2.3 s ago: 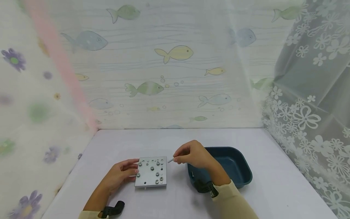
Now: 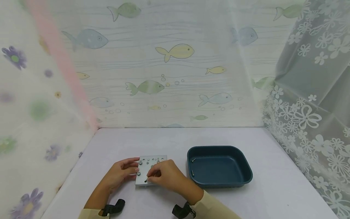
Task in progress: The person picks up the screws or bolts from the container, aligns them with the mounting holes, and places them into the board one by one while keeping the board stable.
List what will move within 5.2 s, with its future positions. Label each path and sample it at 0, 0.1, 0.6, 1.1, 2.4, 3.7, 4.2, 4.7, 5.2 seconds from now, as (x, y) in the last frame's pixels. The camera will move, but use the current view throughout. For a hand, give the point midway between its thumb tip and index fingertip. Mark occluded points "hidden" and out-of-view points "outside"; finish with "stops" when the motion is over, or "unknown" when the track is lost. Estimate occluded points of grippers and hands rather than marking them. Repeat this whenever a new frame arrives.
right hand: (146, 179) (145, 179) (142, 181) (142, 181) (147, 174) (191, 159) (192, 162) stops

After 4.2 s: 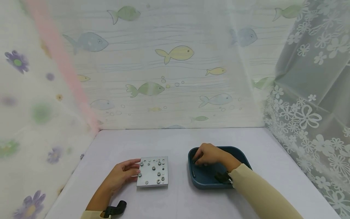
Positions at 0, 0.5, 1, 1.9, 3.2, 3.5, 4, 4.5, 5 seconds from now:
short silver screw: (195, 161) (196, 161) (198, 161) (197, 158) (185, 151) (181, 153) (172, 158) (165, 163) (162, 166)
right hand: (193, 163) (194, 164) (195, 164) (196, 157) (184, 149) (180, 151) (172, 157) (164, 162) (160, 165)

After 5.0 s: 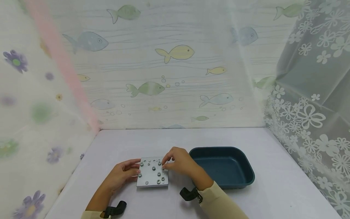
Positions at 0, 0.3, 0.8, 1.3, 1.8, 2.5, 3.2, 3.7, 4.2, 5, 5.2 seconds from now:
right hand: (161, 166) (161, 166) (161, 167) (162, 168) (162, 169) (161, 168) (168, 163) (181, 164) (192, 168) (195, 175) (196, 175)

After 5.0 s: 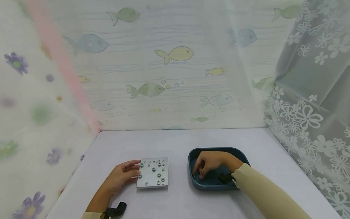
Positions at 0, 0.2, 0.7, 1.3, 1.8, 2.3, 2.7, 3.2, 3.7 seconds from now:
thin silver screw: (194, 176) (195, 175) (198, 174) (197, 169) (194, 159) (178, 152) (163, 153) (153, 160) hidden
right hand: (195, 176) (196, 176) (198, 174) (197, 169) (194, 159) (177, 153) (162, 154) (151, 159) unknown

